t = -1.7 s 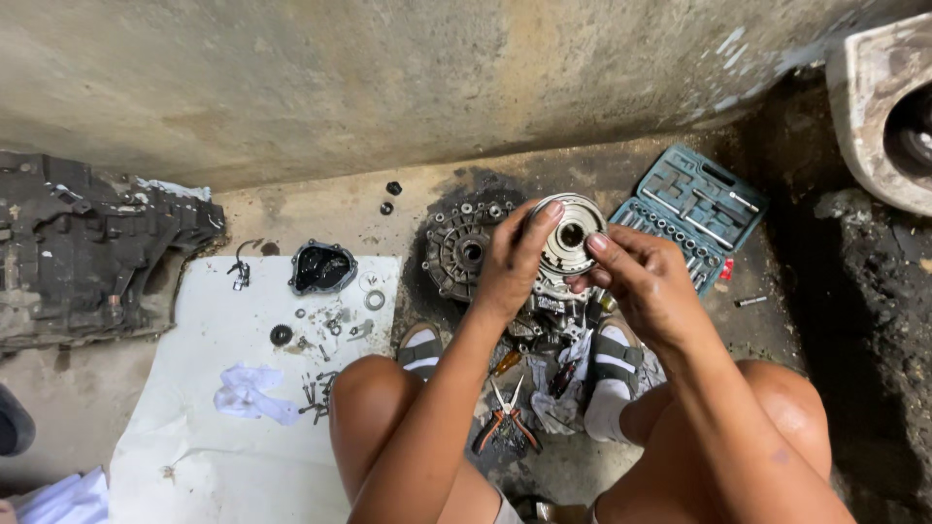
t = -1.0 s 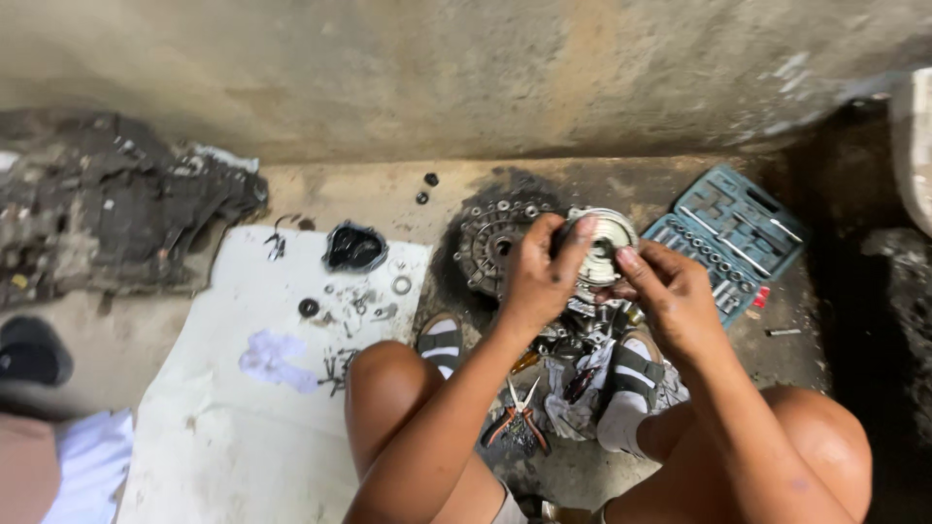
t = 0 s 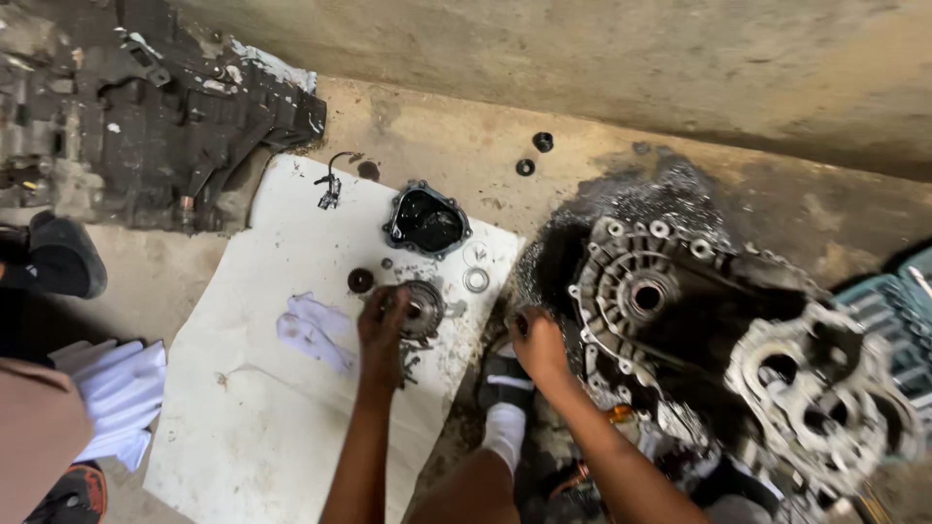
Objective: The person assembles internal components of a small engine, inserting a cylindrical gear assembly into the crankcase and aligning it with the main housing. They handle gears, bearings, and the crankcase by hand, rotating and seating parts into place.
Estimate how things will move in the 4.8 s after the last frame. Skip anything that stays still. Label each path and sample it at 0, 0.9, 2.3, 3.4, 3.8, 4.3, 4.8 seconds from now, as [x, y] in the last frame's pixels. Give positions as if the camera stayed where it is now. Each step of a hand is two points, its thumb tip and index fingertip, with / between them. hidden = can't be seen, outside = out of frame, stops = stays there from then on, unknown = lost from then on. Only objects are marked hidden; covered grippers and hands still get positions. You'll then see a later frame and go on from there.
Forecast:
round gear assembly with bearing bore: [417, 310] [433, 313] outside outside outside outside outside
splined steel hub gear: [417, 310] [433, 313] outside outside outside outside outside
internally toothed sleeve ring: [417, 310] [433, 313] outside outside outside outside outside
thin wire spring ring: hidden [478, 272] outside outside outside outside hidden
left hand: [406, 293]/[408, 293] [424, 298]/[425, 297] outside outside outside outside outside
right hand: [512, 316]/[518, 310] [482, 277]/[497, 265] outside outside outside outside outside

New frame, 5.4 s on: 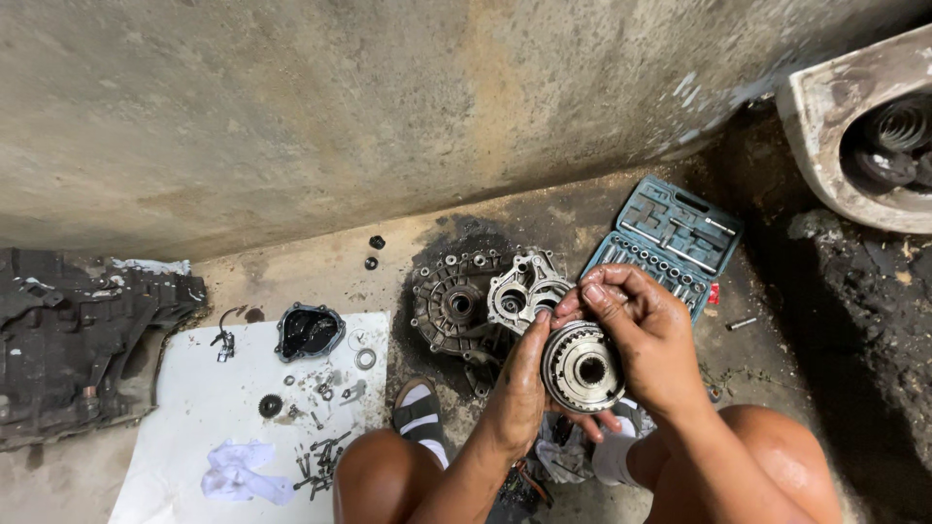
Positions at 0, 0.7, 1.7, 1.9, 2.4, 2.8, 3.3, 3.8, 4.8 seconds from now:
round gear assembly with bearing bore: [584, 367] [565, 365] [553, 350] [543, 349] [535, 366] [523, 372] [518, 374] [530, 379] [524, 372]
splined steel hub gear: [590, 370] [572, 369] [554, 354] [546, 352] [542, 375] [529, 383] [524, 384] [541, 386] [529, 375]
internally toothed sleeve ring: [584, 367] [565, 365] [553, 350] [543, 349] [535, 366] [523, 372] [518, 374] [530, 379] [524, 372]
left hand: [533, 313]/[601, 320] [534, 315]/[569, 318] [513, 302]/[559, 302] [503, 306]/[551, 307] [491, 322]/[537, 317] [482, 327]/[530, 324] [470, 333]/[519, 327] [477, 328]/[534, 335] [491, 331]/[526, 328]
right hand: [592, 290]/[583, 286] [621, 335]/[637, 325] [662, 270]/[653, 261] [633, 335]/[611, 320] [523, 422]/[572, 337] [522, 434]/[557, 343] [510, 435]/[554, 341] [527, 435]/[559, 342] [538, 437]/[547, 377]

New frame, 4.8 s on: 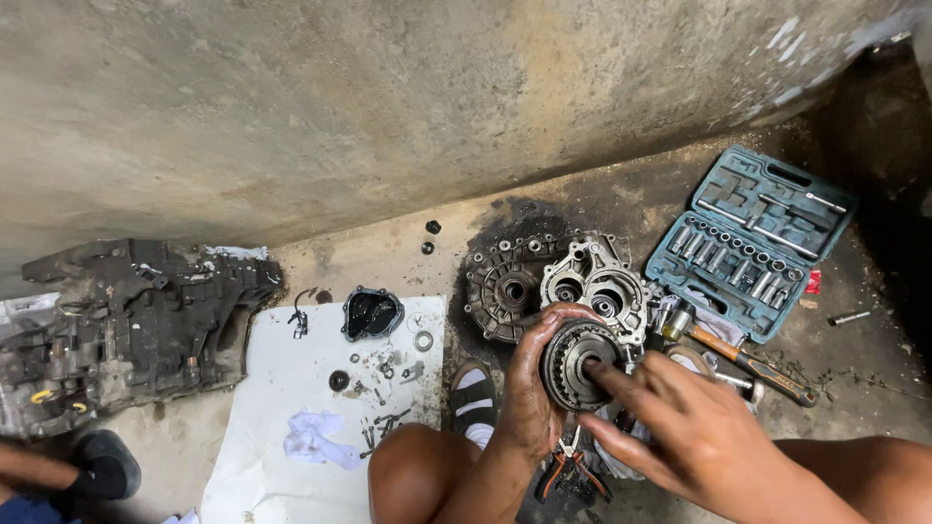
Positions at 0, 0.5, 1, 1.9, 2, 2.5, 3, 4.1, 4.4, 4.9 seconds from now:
round gear assembly with bearing bore: [582, 364] [584, 365] [569, 376] [580, 369] [583, 369] [588, 368] [598, 371] stops
splined steel hub gear: [588, 367] [605, 372] [684, 331] [618, 388] [607, 385] [612, 376] [617, 378] stops
internally toothed sleeve ring: [582, 364] [584, 365] [569, 375] [580, 369] [583, 369] [588, 368] [598, 371] stops
left hand: [547, 319]/[586, 316] [556, 326]/[597, 316] [532, 336]/[586, 328] [541, 340]/[589, 319] [547, 353]/[580, 321] [553, 347]/[600, 319] [563, 329]/[614, 320] [578, 329]/[623, 324] stops
right hand: [597, 433]/[608, 371] [611, 426]/[623, 377] [706, 360]/[696, 343] [603, 443]/[627, 393] [596, 444]/[620, 396] [603, 437]/[621, 383] [610, 443]/[623, 385] [618, 443]/[631, 386] stops

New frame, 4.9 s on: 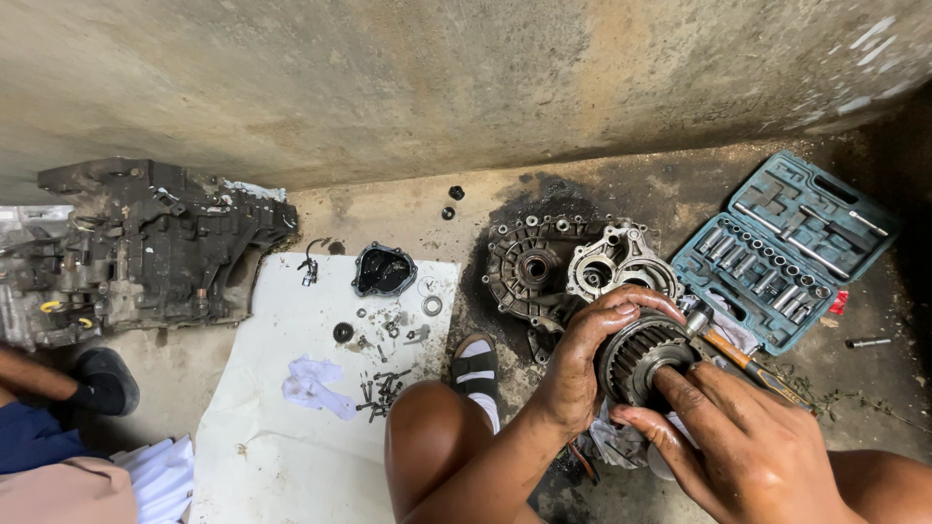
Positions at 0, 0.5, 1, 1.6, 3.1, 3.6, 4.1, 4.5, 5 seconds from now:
round gear assembly with bearing bore: [641, 357] [640, 355] [625, 355] [595, 309] [660, 350] [647, 345] [661, 390] [661, 386] [665, 423]
splined steel hub gear: [654, 365] [652, 366] [770, 321] [677, 370] hidden hidden hidden hidden hidden
internally toothed sleeve ring: [641, 357] [640, 355] [625, 355] [595, 310] [659, 349] [732, 341] [672, 397] [662, 389] [670, 424]
left hand: [618, 311]/[668, 316] [618, 312]/[667, 312] [584, 295]/[656, 308] [556, 280]/[636, 276] [609, 300]/[662, 304] [613, 300]/[668, 315] [645, 323]/[689, 351] [638, 321]/[679, 337] [650, 352]/[689, 362]
right hand: [638, 426]/[667, 374] [637, 426]/[664, 379] [744, 375]/[780, 334] [674, 432]/[684, 369] [654, 413]/[657, 377] [730, 414]/[749, 375] [737, 493]/[687, 443] [701, 487]/[722, 393] [661, 481]/[694, 357]

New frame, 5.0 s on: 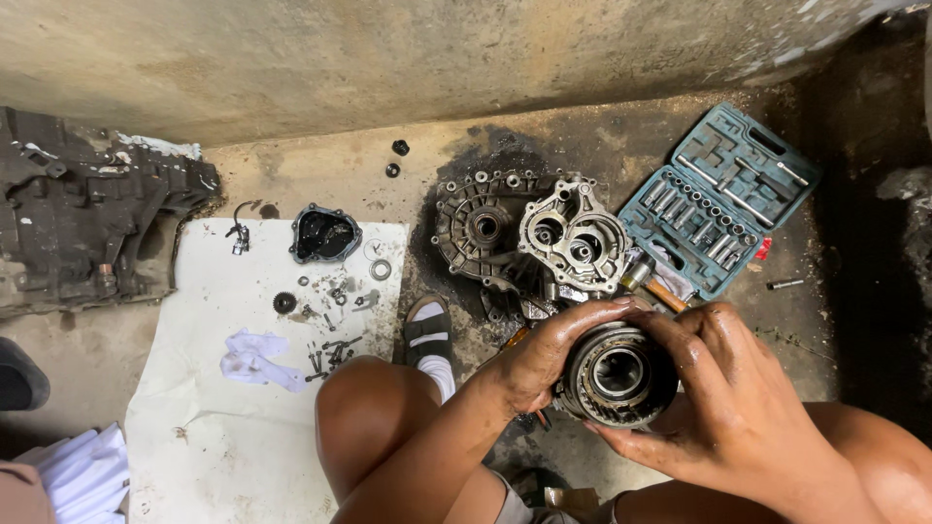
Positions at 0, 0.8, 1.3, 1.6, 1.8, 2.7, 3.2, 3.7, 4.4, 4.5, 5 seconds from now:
round gear assembly with bearing bore: [617, 374] [616, 358] [613, 354] [610, 343] [587, 307] [556, 269] [612, 323] [611, 318] [615, 326] stops
splined steel hub gear: hidden hidden hidden hidden [590, 360] [618, 365] [624, 337] [624, 334] [629, 337] stops
internally toothed sleeve ring: [622, 376] [621, 359] [617, 354] [614, 346] [588, 308] [556, 271] [612, 323] [611, 318] [615, 326] stops
left hand: [602, 305]/[639, 312] [595, 291]/[640, 301] [590, 286]/[637, 299] [587, 286]/[630, 290] [557, 261]/[615, 273] [523, 223]/[597, 241] [598, 285]/[644, 290] [600, 280]/[637, 281] [604, 283]/[637, 280] [608, 282]/[640, 282] [607, 285]/[644, 283]
right hand: [615, 431]/[647, 308] [592, 402]/[663, 308] [584, 397]/[657, 302] [583, 398]/[651, 288] [623, 390]/[675, 297] [621, 415]/[626, 365] [620, 395]/[634, 341] [630, 396]/[637, 343] [630, 401]/[637, 349] [631, 400]/[639, 351] [640, 403]/[641, 351]

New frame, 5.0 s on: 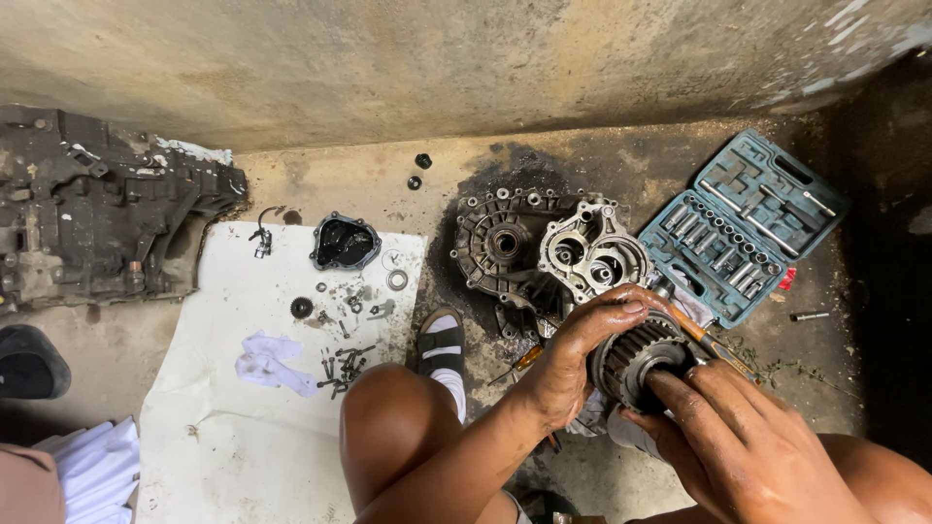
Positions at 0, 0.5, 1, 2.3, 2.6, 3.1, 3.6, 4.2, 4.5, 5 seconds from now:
round gear assembly with bearing bore: [636, 354] [618, 360] [620, 361] [619, 359] [626, 379] [633, 387] [638, 390] [640, 355] [651, 343] [649, 352]
splined steel hub gear: [650, 365] [687, 364] [666, 374] [639, 376] [637, 390] [644, 399] [649, 402] [656, 364] [663, 350] [661, 357]
internally toothed sleeve ring: [636, 354] [618, 360] [620, 361] [619, 359] [626, 379] [633, 387] [638, 390] [640, 355] [651, 343] [649, 352]
left hand: [629, 312]/[666, 312] [613, 303]/[660, 330] [609, 305]/[659, 327] [607, 304]/[659, 339] [621, 319]/[666, 339] [627, 323]/[673, 347] [631, 325]/[677, 353] [612, 303]/[658, 313] [621, 293]/[659, 299] [631, 293]/[677, 330]
right hand: [657, 432]/[660, 380] [680, 442]/[698, 375] [656, 441]/[677, 386] [680, 448]/[652, 387] [705, 492]/[657, 407] [725, 503]/[667, 418] [720, 503]/[672, 424] [662, 440]/[667, 379] [695, 428]/[673, 357] [713, 436]/[675, 365]

